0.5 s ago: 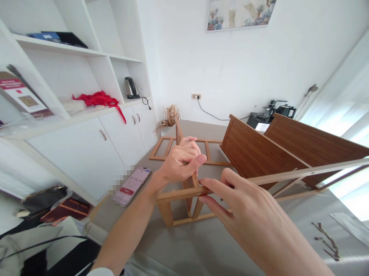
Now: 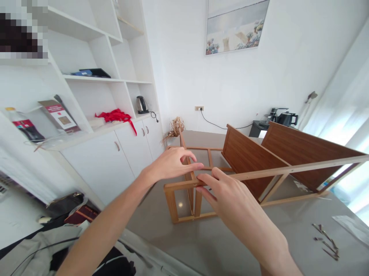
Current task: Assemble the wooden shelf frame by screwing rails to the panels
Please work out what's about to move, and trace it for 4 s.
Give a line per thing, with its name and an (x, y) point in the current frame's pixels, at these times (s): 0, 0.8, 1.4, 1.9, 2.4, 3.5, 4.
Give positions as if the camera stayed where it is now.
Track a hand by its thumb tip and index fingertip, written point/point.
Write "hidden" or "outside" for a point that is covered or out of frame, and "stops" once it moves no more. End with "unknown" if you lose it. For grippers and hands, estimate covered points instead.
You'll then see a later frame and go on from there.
wooden shelf frame with two attached panels: (271, 172) (264, 178) (274, 177) (270, 177) (267, 177) (277, 175) (276, 172)
wooden shelf panel: (183, 144) (195, 151) (183, 153) (184, 156) (180, 154) (183, 150) (181, 151)
left hand: (202, 167)/(195, 163) (204, 176)/(204, 172) (198, 178)/(200, 176) stops
right hand: (203, 186)/(202, 184) outside/(360, 267) (304, 244)/(301, 240) (206, 268)/(200, 267) (163, 255)/(160, 255) (203, 207)/(196, 198) (203, 198)/(200, 193)

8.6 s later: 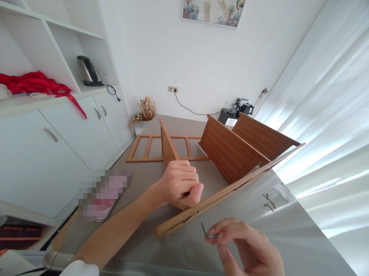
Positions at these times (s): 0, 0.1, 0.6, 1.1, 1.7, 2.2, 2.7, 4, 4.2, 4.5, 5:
metal hex key: (206, 234) (207, 239) (199, 222) (204, 231) (201, 220) (203, 214) (206, 217) (201, 216) (196, 223) (192, 228) (189, 227)
left hand: (198, 184)/(189, 194) (198, 184)/(189, 194) (200, 182)/(191, 194) (198, 181)/(190, 195) (206, 186)/(195, 197) (193, 196)/(203, 201) (193, 203)/(199, 205) (193, 201)/(201, 206) (193, 201)/(201, 203) (193, 201)/(196, 202) (193, 201)/(195, 203)
right hand: (219, 242)/(221, 245) (212, 241)/(219, 248) (208, 232)/(203, 227) (216, 233)/(210, 229) (207, 224)/(203, 221) (206, 218)/(203, 216) (211, 220)/(208, 219) (207, 224)/(202, 217) (202, 228)/(195, 229) (199, 230)/(196, 222) (198, 229)/(196, 222)

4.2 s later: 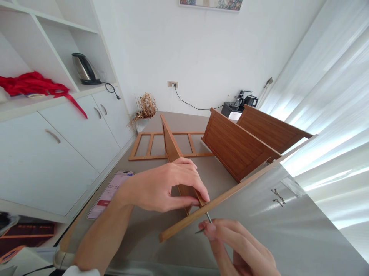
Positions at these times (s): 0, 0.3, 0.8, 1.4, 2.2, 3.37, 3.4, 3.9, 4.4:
metal hex key: (205, 228) (201, 233) (198, 232) (211, 216) (201, 231) (214, 223) (216, 224) (211, 222) (199, 232)
left hand: (201, 203)/(210, 206) (201, 204)/(204, 205) stops
right hand: (212, 233)/(205, 235) (208, 234)/(205, 227) (208, 234)/(205, 228) (215, 223)/(221, 210) (212, 225)/(213, 223) (218, 225)/(220, 215) (217, 227)/(220, 214) (211, 229)/(206, 228) (208, 231)/(196, 227)

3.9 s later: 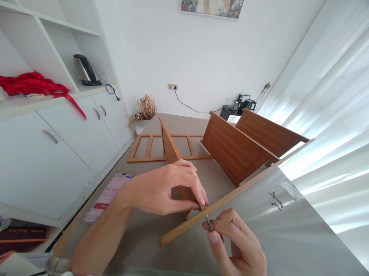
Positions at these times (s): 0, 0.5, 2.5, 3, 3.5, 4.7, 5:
metal hex key: (210, 225) (199, 236) (198, 239) (220, 225) (210, 225) (224, 226) (215, 228)
left hand: (200, 208)/(203, 210) (200, 208)/(203, 210) (203, 205)/(212, 221) stops
right hand: (210, 232)/(205, 231) (207, 234)/(196, 230) (201, 239)/(199, 234) (225, 223)/(234, 204) (211, 227)/(209, 236) (231, 225)/(239, 205) (222, 221)/(225, 223)

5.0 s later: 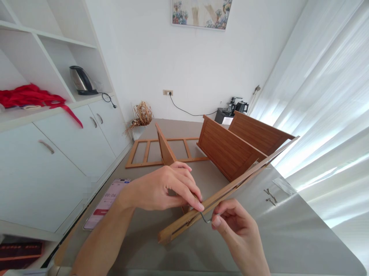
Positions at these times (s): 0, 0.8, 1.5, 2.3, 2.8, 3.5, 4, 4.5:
metal hex key: (208, 222) (195, 229) (206, 213) (211, 224) (234, 224) (246, 229) (288, 210) hidden
wooden shelf frame with two attached panels: (247, 175) (246, 176) (246, 175) (249, 172) (253, 170) stops
wooden shelf panel: (166, 151) (165, 152) (165, 151) (166, 151) (175, 154) stops
left hand: (195, 202)/(204, 215) (195, 202)/(204, 215) (195, 204)/(204, 217) (197, 205)/(204, 218) (192, 208)/(211, 197) (199, 171)/(197, 185) (198, 173)/(199, 170) (201, 174)/(198, 172)
right hand: (213, 214)/(216, 217) (203, 227)/(186, 226) (209, 217)/(213, 205) (221, 221)/(212, 221) (245, 219)/(234, 220) (259, 230)/(243, 222) (290, 214)/(284, 214) (287, 195)/(284, 192)

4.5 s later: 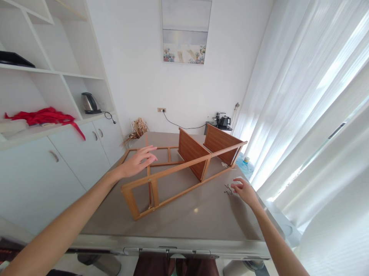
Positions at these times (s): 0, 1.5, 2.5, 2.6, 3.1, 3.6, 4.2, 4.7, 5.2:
wooden shelf panel: (149, 170) (144, 162) (145, 165) stops
left hand: (153, 160)/(157, 162) (140, 185)/(147, 179) (146, 213)/(148, 194) (146, 214)/(149, 195) (146, 213)/(149, 196) (146, 214)/(149, 197) (146, 216)/(152, 194) (144, 220)/(151, 194) (142, 219)/(150, 196)
right hand: (232, 184)/(233, 183) (153, 184)/(153, 187) (154, 192)/(152, 192) (154, 192)/(152, 193) (155, 193)/(152, 194) (155, 195)/(153, 196) (157, 195)/(153, 194) (158, 194)/(154, 196) (165, 192)/(164, 194)

